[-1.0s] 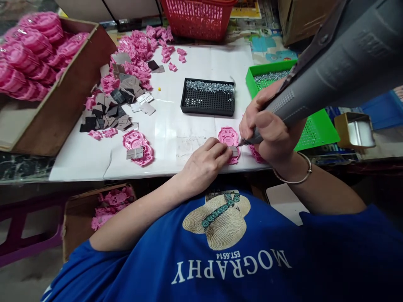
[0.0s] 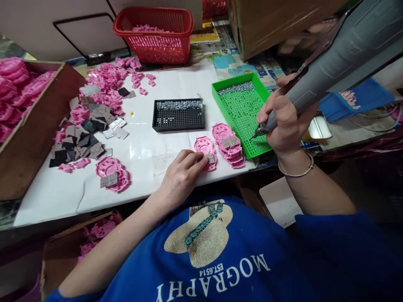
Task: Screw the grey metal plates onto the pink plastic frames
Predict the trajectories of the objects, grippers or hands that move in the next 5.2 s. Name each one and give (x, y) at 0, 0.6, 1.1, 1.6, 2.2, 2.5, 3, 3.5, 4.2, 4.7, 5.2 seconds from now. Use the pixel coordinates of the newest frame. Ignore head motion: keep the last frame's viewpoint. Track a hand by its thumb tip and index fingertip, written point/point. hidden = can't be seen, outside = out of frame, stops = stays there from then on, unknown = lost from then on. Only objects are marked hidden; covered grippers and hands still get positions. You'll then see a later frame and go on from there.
grey electric screwdriver: (334, 69) (327, 73) (235, 125) (226, 120) (230, 117) (228, 123) (229, 121) (228, 114) (226, 118) (244, 97) (344, 59)
left hand: (200, 165)/(210, 159) (201, 164)/(209, 159) (201, 163)/(203, 159) (200, 163)/(204, 159) (202, 164)/(205, 158) (205, 167)/(209, 161) (205, 169)/(208, 167) (201, 164)/(206, 151) stops
right hand: (276, 103)/(282, 82) (289, 82)/(296, 58) (215, 136)/(219, 106) (203, 143)/(204, 113) (203, 138)/(206, 108) (204, 138)/(206, 106) (202, 149)/(205, 96) (200, 138)/(204, 109) (198, 144)/(199, 113) (209, 128)/(210, 98) (274, 95)/(283, 75)

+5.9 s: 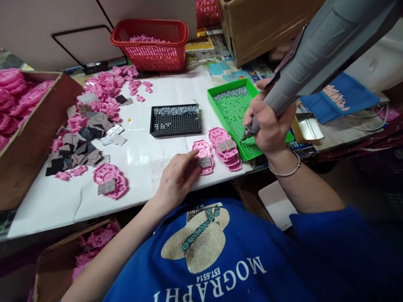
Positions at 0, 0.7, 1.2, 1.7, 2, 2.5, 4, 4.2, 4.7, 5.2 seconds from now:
grey electric screwdriver: (312, 63) (207, 123) (206, 120) (221, 114) (234, 109) (317, 65) (196, 106) (186, 108) (195, 104) (240, 95)
left hand: (199, 169)/(201, 153) (198, 169)/(194, 145) (197, 169)/(194, 146) (198, 168)/(196, 148) (197, 170)/(193, 144) (198, 169)/(194, 143) (198, 169)/(185, 135) (197, 168)/(185, 135) (197, 169)/(191, 139) (197, 169)/(182, 135)
right hand: (253, 106)/(259, 89) (184, 146)/(184, 117) (179, 149)/(183, 121) unknown

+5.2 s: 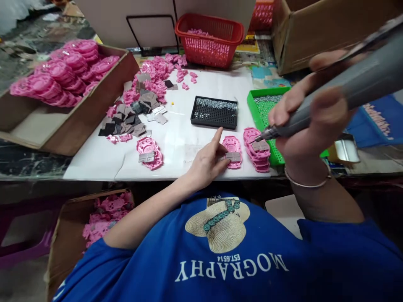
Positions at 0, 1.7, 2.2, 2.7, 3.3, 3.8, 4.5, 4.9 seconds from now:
grey electric screwdriver: (340, 94) hidden hidden hidden outside (373, 120) (310, 114) (302, 113)
pink plastic frame with grey plate: (232, 152) (255, 136) stops
pink plastic frame with grey plate: (149, 153) (206, 153) (217, 154) (217, 152) (227, 152) stops
left hand: (227, 161)/(224, 126) (202, 167)/(205, 143) (213, 162)/(219, 155) (220, 163)/(224, 158) (229, 162)/(234, 159) (229, 162)/(233, 159) stops

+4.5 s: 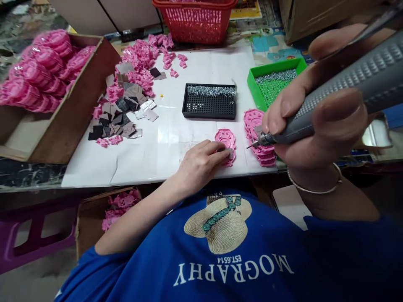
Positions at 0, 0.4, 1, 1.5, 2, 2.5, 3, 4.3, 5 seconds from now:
grey electric screwdriver: (340, 96) (325, 95) (311, 84) (307, 82) (316, 65) outside outside (335, 115) (293, 105)
left hand: (226, 158)/(231, 154) (226, 158)/(230, 154) (226, 158)/(231, 154) (225, 159)/(230, 156) (227, 158)/(231, 158) (234, 156)/(238, 153) (233, 157)/(237, 153) (229, 156)/(232, 152) (226, 154)/(232, 147)

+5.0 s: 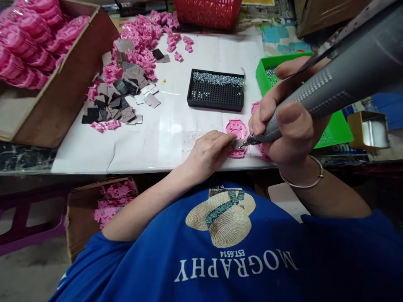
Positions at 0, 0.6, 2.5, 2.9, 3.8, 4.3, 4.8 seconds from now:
grey electric screwdriver: (327, 88) (352, 75) outside outside (326, 84) (332, 78) hidden
left hand: (231, 146)/(238, 140) (232, 147)/(237, 141) (232, 149)/(239, 128) (229, 149)/(233, 111) (231, 150)/(235, 113) (232, 149)/(237, 119) (230, 151)/(234, 112)
right hand: (273, 115)/(274, 81) (268, 116)/(271, 85) outside unknown

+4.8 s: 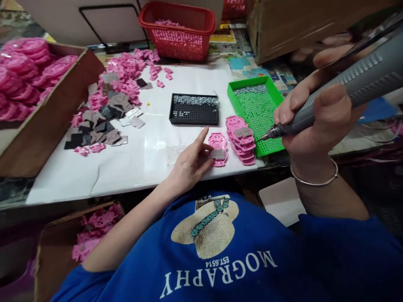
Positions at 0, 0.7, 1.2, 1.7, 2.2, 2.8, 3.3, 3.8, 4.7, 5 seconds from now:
grey electric screwdriver: (343, 92) (360, 93) (359, 89) (288, 91) (265, 82) (266, 81) (265, 84) (262, 86) (348, 72) (348, 72)
pink plastic frame with grey plate: (217, 149) (219, 149) (219, 149) (218, 149) (217, 150) (218, 150) (217, 150) (217, 151) (144, 147) (135, 148)
stack of pink plastic frames: (243, 146) (243, 146) (243, 146) (243, 146) (243, 146) (243, 146) (243, 146) (243, 146) (243, 146) (235, 138)
left hand: (212, 160)/(210, 126) (213, 160)/(211, 127) (213, 160)/(211, 127) (212, 159)/(208, 123) (212, 160)/(208, 123) (213, 160)/(208, 123) (212, 160)/(208, 123) (214, 159)/(212, 129) (145, 156)/(133, 131) (136, 157)/(137, 144)
right hand: (320, 90)/(331, 60) (307, 113)/(316, 98) (308, 107)/(322, 91) (241, 110)/(250, 76) (209, 118)/(212, 100) (206, 119)/(211, 95) (207, 117)/(211, 95) (201, 122)/(208, 108) unknown

